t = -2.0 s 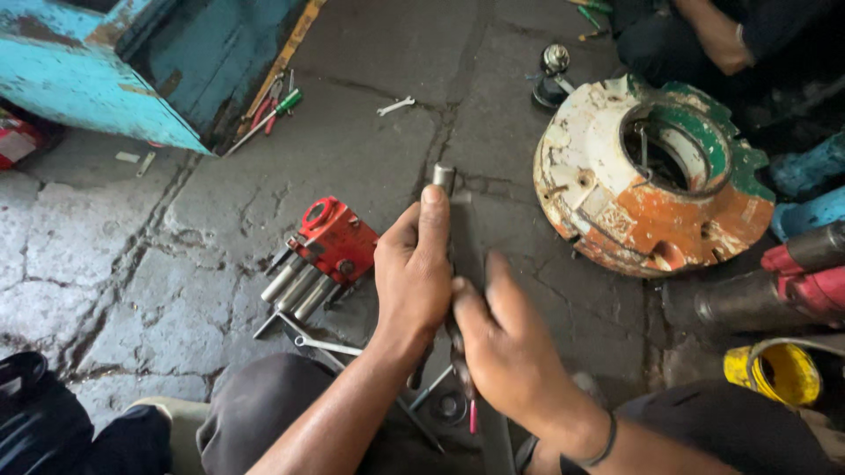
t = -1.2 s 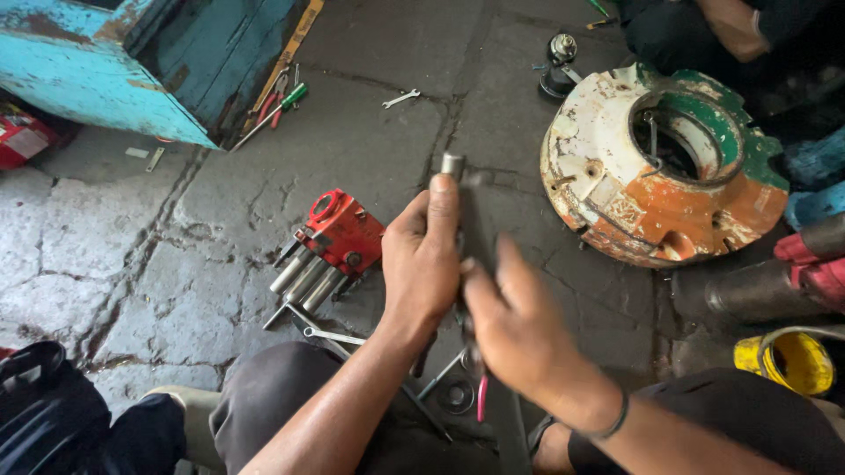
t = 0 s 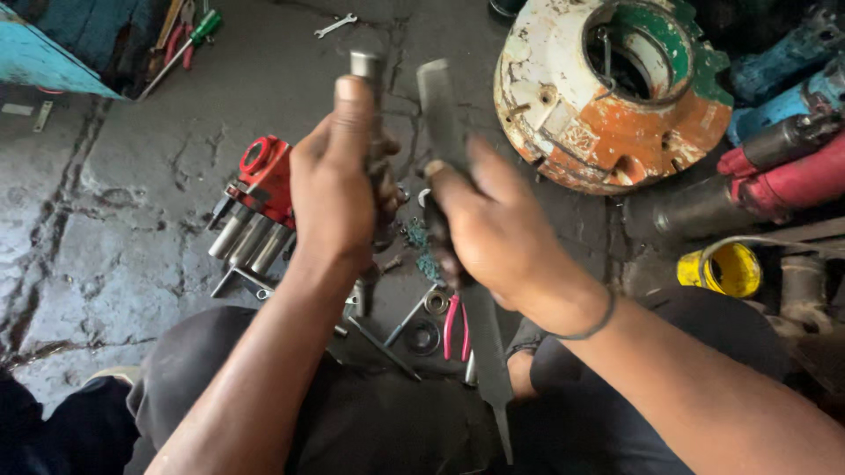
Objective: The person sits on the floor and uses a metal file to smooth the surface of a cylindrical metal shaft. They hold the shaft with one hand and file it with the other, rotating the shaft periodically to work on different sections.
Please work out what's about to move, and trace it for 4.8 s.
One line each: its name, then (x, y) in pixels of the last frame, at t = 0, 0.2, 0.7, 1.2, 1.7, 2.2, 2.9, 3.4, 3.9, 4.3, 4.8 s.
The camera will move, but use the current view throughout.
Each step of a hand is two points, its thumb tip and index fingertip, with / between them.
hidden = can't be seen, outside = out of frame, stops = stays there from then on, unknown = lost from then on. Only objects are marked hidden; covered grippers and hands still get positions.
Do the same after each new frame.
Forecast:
cylindrical steel shaft: (366, 185) (353, 198) (347, 196) (339, 220) (361, 158) (263, 161) (284, 180) (294, 183) (290, 182) (263, 166) (263, 164)
flat metal file: (467, 251) (499, 207) (497, 278) (490, 258) (452, 176) (542, 120) (471, 162) (582, 64) (456, 231) (445, 198) (451, 181)
left hand: (345, 90)/(383, 151) (297, 85)/(362, 151) (314, 116)/(352, 153) (417, 209)/(409, 181) (312, 105)/(364, 141) (248, 90)/(258, 118) (264, 113)/(282, 145) (280, 116)/(291, 149) (285, 122)/(293, 152) (295, 113)/(298, 141) (288, 109)/(302, 149)
right hand: (441, 166)/(435, 167) (484, 162)/(481, 154) (435, 195)/(431, 214) (448, 194)/(439, 208) (421, 217)/(418, 191) (548, 59)/(506, 128) (450, 175)/(461, 183) (491, 132)/(478, 131) (485, 207)/(448, 201) (418, 226)/(437, 207) (426, 193)/(434, 197)

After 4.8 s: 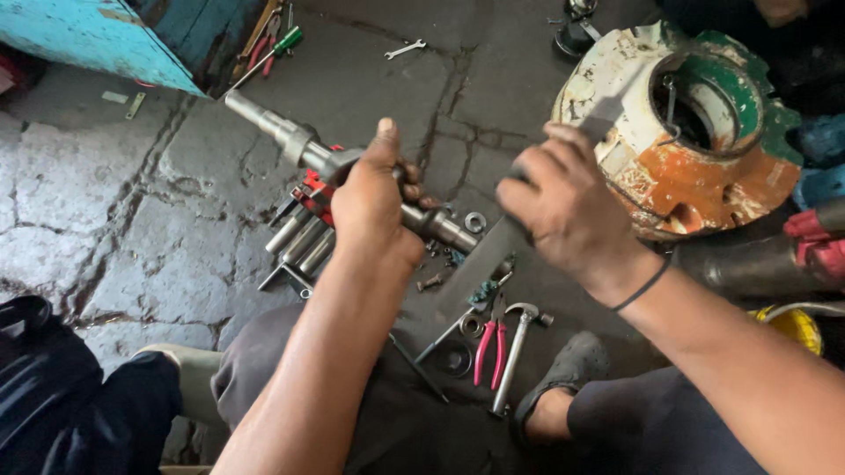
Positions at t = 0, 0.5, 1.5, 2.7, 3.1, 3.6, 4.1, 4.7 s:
cylindrical steel shaft: (354, 174) (354, 179) (351, 175) (340, 168) (412, 185) (447, 210) (379, 198) (387, 187)
flat metal file: (531, 211) (525, 210) (545, 230) (509, 307) (555, 281) (553, 246) (556, 287) (506, 269)
left hand: (385, 127)/(391, 164) (393, 142)/(389, 161) (335, 118)/(353, 155) (290, 101)/(339, 151) (353, 107)/(386, 149) (446, 163)/(444, 171) (405, 165)/(414, 163) (400, 165)/(404, 167)
right hand: (505, 219)/(511, 223) (503, 217)/(504, 218) (521, 221)/(513, 234) (486, 292)/(477, 228) (548, 256)/(558, 215) (544, 225)/(542, 204) (520, 268)/(522, 278) (473, 269)/(507, 154)

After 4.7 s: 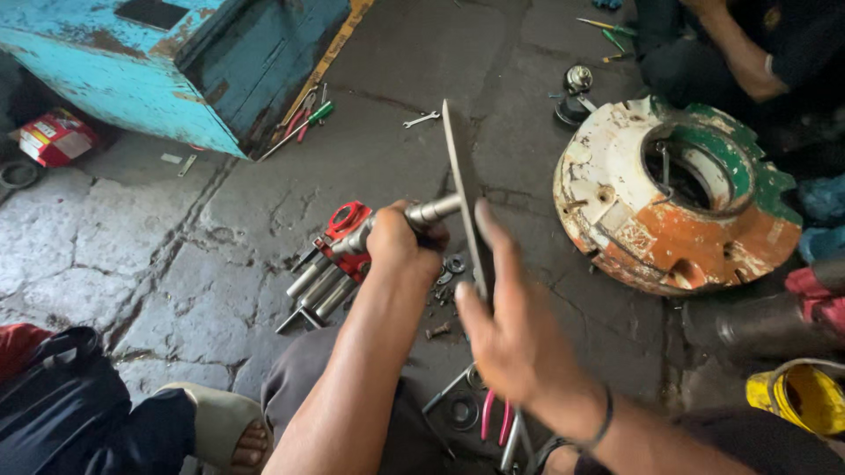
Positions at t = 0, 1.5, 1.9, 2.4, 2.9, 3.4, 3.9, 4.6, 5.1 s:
cylindrical steel shaft: (393, 224) (457, 245) (454, 245) (446, 247) (437, 245) (449, 244) (456, 250) (465, 304) (462, 320)
flat metal file: (483, 284) (632, 219) (631, 209) (622, 267) (623, 247) (629, 257) (631, 266) (680, 421) (643, 387)
left hand: (405, 206)/(408, 207) (479, 258)/(458, 242) (481, 257)/(458, 235) (476, 254)/(451, 233) (464, 252)/(445, 231) (472, 256)/(452, 234) (480, 261)/(460, 248) (521, 315)/(499, 283) (543, 326)/(505, 295)
right hand: (456, 283)/(482, 192) (598, 230)/(591, 207) (591, 228)/(583, 212) (608, 200)/(597, 224) (594, 219)/(591, 225) (613, 232)/(599, 222) (605, 225)/(594, 237) (669, 449)/(693, 368) (641, 417)/(654, 349)

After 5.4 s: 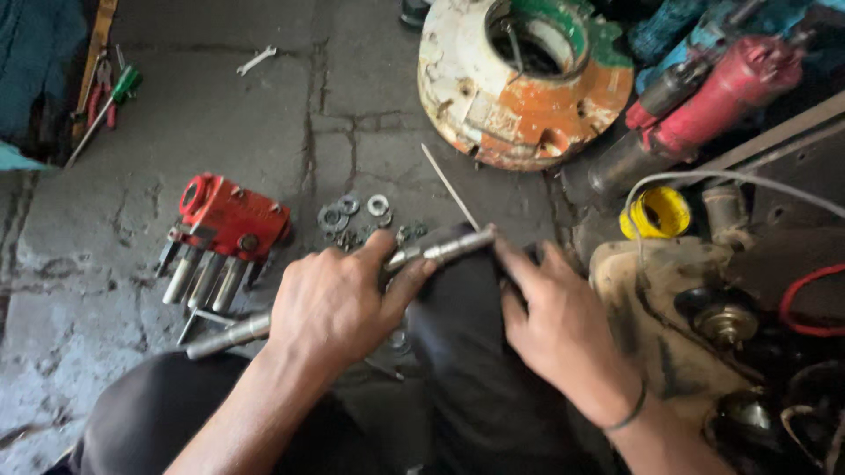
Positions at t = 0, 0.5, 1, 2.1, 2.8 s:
flat metal file: (508, 270) (506, 272) (492, 259) (484, 254) (496, 245)
right hand: (505, 295)/(496, 234) (509, 322)/(505, 263) (497, 301)/(490, 245) (482, 267)/(471, 196) (500, 271)/(495, 208)

